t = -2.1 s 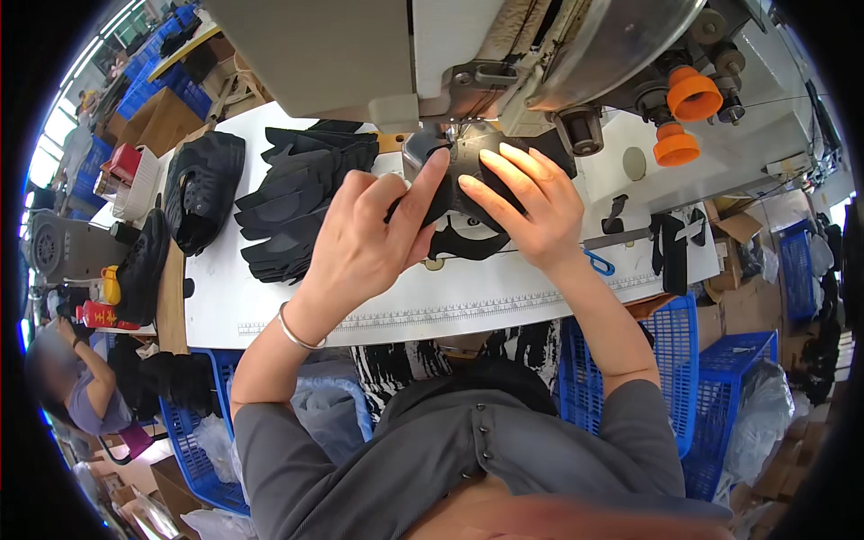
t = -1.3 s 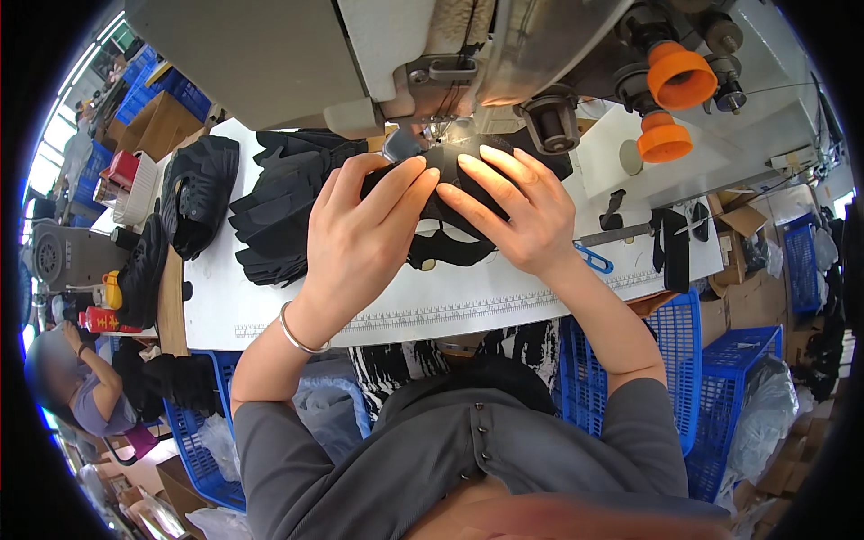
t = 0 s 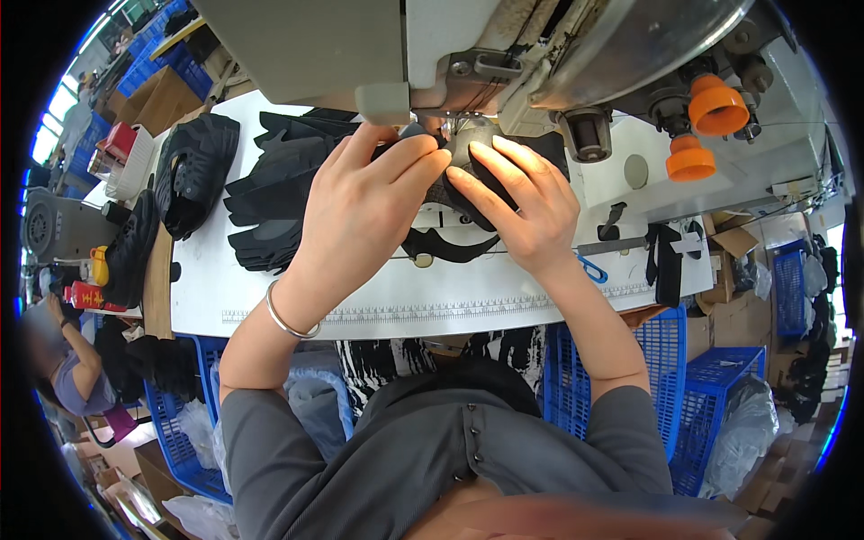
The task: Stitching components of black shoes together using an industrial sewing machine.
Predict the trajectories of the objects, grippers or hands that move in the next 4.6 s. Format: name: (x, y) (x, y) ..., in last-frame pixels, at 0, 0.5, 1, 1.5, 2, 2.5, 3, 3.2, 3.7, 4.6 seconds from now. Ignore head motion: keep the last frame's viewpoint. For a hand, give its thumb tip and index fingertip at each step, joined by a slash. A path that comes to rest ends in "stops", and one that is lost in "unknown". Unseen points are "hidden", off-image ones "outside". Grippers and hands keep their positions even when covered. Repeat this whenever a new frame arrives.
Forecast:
black shoe upper piece: (462, 175) (457, 169) (459, 168) (460, 168) (454, 169) (463, 173) (467, 200) (466, 198) (455, 208) (458, 206)
left hand: (415, 185)/(437, 154) (418, 180)/(434, 154) (420, 165)/(428, 144) (418, 177)/(426, 160) (427, 168)/(431, 156) (440, 173)/(438, 159) (441, 187)/(447, 158) (428, 200)/(442, 160) (421, 206)/(443, 185) (419, 210)/(438, 194)
right hand: (477, 194)/(457, 169) (481, 190)/(459, 164) (466, 206)/(452, 184) (466, 208)/(453, 185) (478, 194)/(468, 169) (500, 169)/(480, 156) (512, 146)/(483, 139) (517, 154)/(498, 133) (473, 232)/(481, 171) (473, 239)/(484, 179)

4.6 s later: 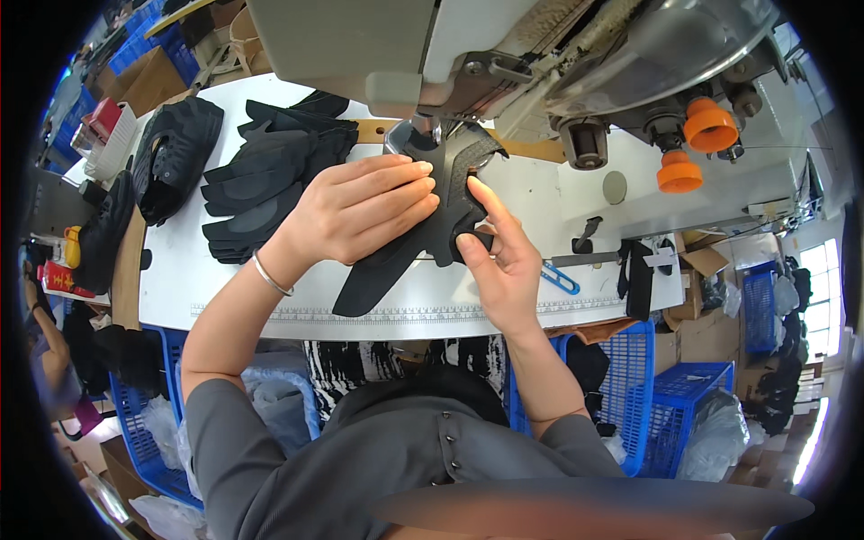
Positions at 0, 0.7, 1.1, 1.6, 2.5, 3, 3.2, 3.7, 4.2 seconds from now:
black shoe upper piece: (440, 209) (445, 206) (445, 194) (446, 184) (446, 164) (444, 161) (438, 157) (416, 158) (419, 157)
left hand: (401, 211)/(422, 196) (406, 202)/(428, 185) (402, 188)/(428, 170) (388, 207)/(432, 164) (430, 210)/(450, 170) (438, 202)/(451, 169) (434, 194)/(445, 167) (443, 182)/(440, 166) (443, 181)/(441, 160)
right hand: (451, 244)/(467, 184) (461, 222)/(472, 168) (465, 206)/(474, 155) (461, 192)/(470, 145) (460, 205)/(466, 161) (460, 198)/(468, 154) (463, 191)/(467, 149) (513, 169)/(510, 147) (485, 146)/(489, 123)

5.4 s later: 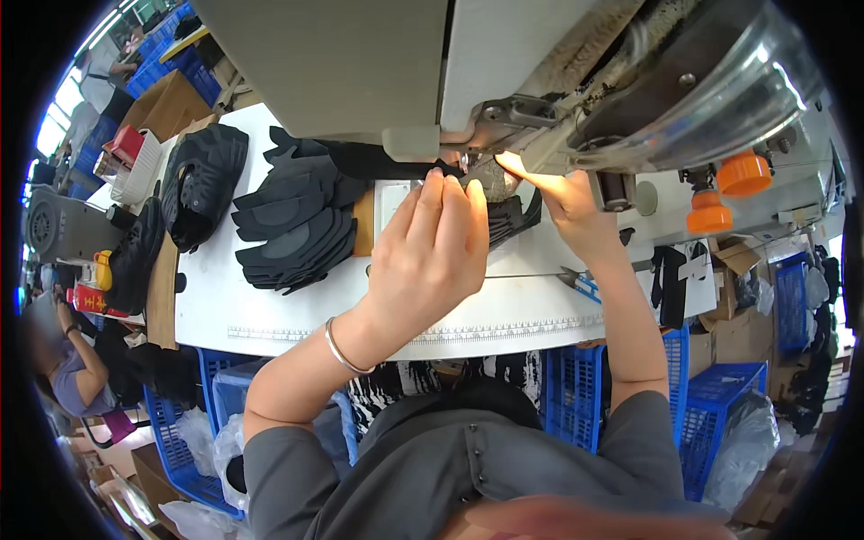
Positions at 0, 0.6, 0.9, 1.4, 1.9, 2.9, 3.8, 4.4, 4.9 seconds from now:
black shoe upper piece: (479, 186) (484, 201) (490, 200) (483, 199) (478, 205) (455, 204) (459, 194) (463, 184) (456, 180)
left hand: (457, 209)/(457, 195) (446, 221)/(471, 187) (451, 218)/(468, 190) (452, 212)/(459, 193) (441, 212)/(451, 187) (414, 188)/(436, 167) (443, 211)/(447, 193) (456, 213)/(459, 202) (458, 210)/(459, 196)
right hand: (531, 193)/(527, 164) (543, 197)/(500, 164) (542, 195)/(501, 165) (547, 213)/(502, 173) (536, 234)/(500, 181) (519, 234)/(494, 177) (533, 166)/(499, 137) (529, 168)/(541, 167) (517, 166)/(518, 158)

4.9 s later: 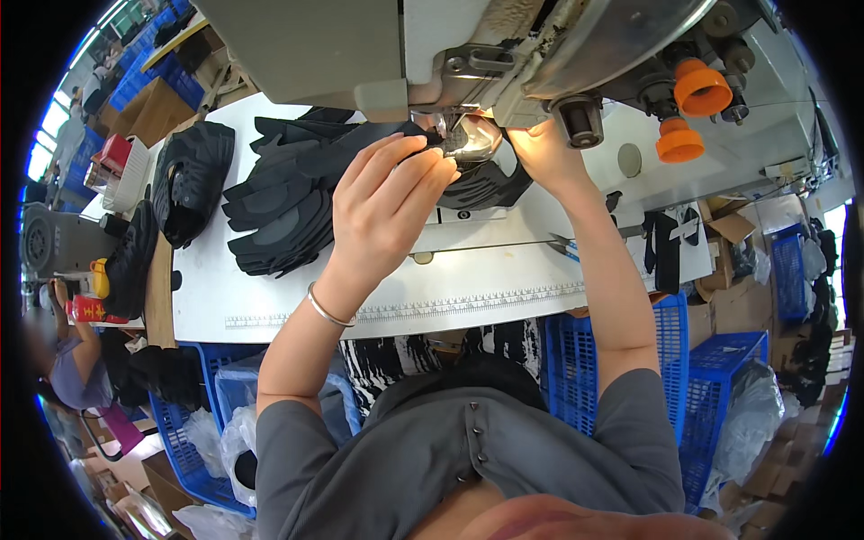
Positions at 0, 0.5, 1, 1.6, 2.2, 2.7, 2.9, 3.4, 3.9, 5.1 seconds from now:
black shoe upper piece: (439, 151) (436, 157) (415, 164) (448, 178) (445, 182) (443, 171) (445, 167) (446, 179) stops
left hand: (441, 178)/(441, 163) (430, 178)/(429, 162) (365, 159)/(395, 123) (420, 189)/(438, 158) (418, 187)/(434, 159) (425, 182)/(439, 149) (427, 178)/(436, 144) (424, 185)/(447, 167) (430, 191)/(450, 169) (423, 186)/(440, 166)
right hand: (499, 136)/(499, 128) (500, 132)/(501, 117) (441, 223)/(442, 172) (481, 171)/(467, 138) (477, 178)/(466, 141) (473, 175)/(467, 139) (473, 169)/(464, 138) (475, 169)/(461, 133) (484, 186)/(475, 143) (468, 185)/(471, 142)

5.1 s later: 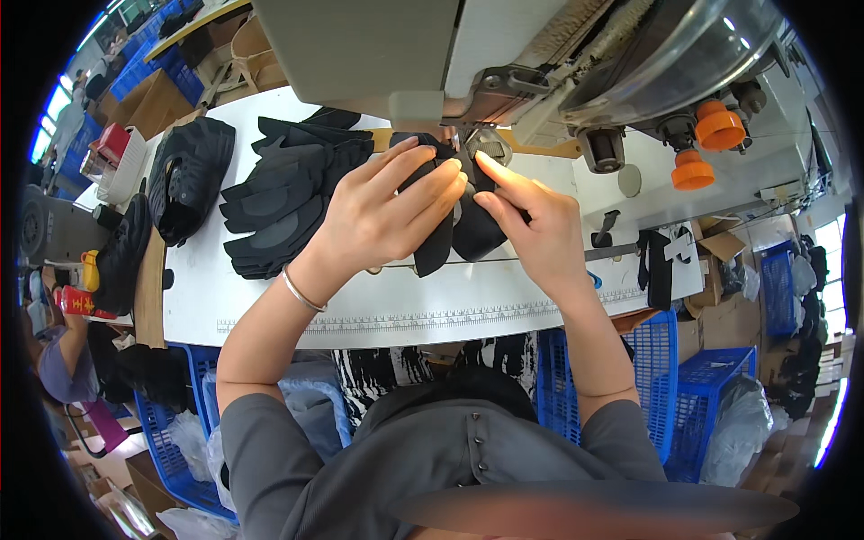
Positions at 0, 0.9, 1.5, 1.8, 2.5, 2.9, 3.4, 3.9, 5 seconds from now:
black shoe upper piece: (459, 196) (454, 199) (455, 175) (455, 171) (455, 168) (457, 167) (456, 165) (454, 165) (460, 174)
left hand: (431, 198)/(449, 179) (424, 201)/(449, 178) (444, 196)/(450, 172) (445, 199)/(451, 170) (437, 192)/(452, 167) (440, 195)/(457, 167) (459, 203)/(457, 177) (459, 198)/(459, 174) (443, 185)/(450, 159)
right hand: (475, 199)/(480, 156) (470, 201)/(477, 154) (464, 199)/(475, 151) (464, 202)/(476, 153) (455, 203)/(475, 147) (456, 204)/(476, 146) (486, 194)/(479, 149) (489, 191)/(478, 150) (481, 196)/(476, 152)

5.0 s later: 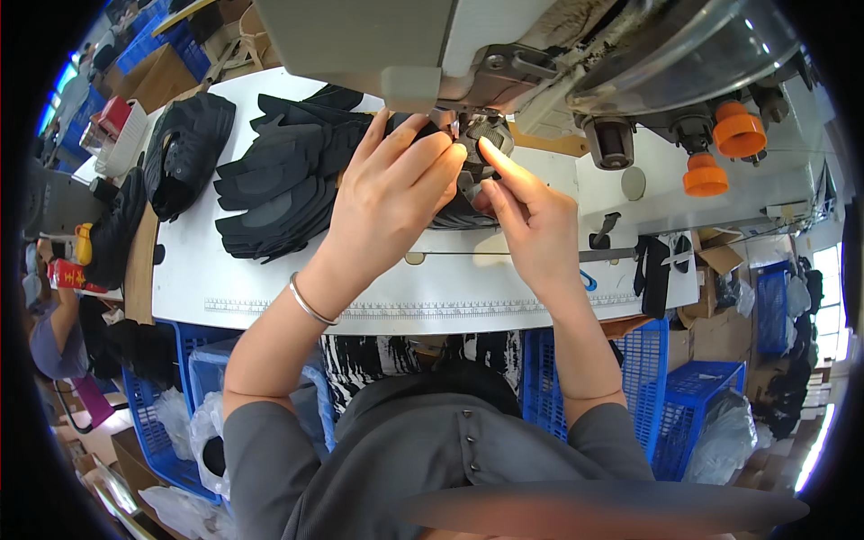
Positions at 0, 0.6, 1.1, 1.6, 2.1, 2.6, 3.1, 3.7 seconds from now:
black shoe upper piece: (459, 162) (457, 165) (452, 170) (452, 169) (452, 173) (450, 176) stops
left hand: (441, 173)/(450, 146) (432, 177)/(448, 147) (430, 169)/(446, 145) (426, 163)/(438, 145) (424, 158)/(434, 146) (429, 150)/(435, 135) (416, 145)/(425, 133) (400, 169)/(429, 141)
right hand: (479, 187)/(477, 141) (476, 191)/(477, 143) (474, 194)/(473, 143) (486, 181)/(473, 135) (487, 168)/(473, 131) (486, 173)/(472, 131) (484, 183)/(475, 147) (470, 184)/(464, 159)

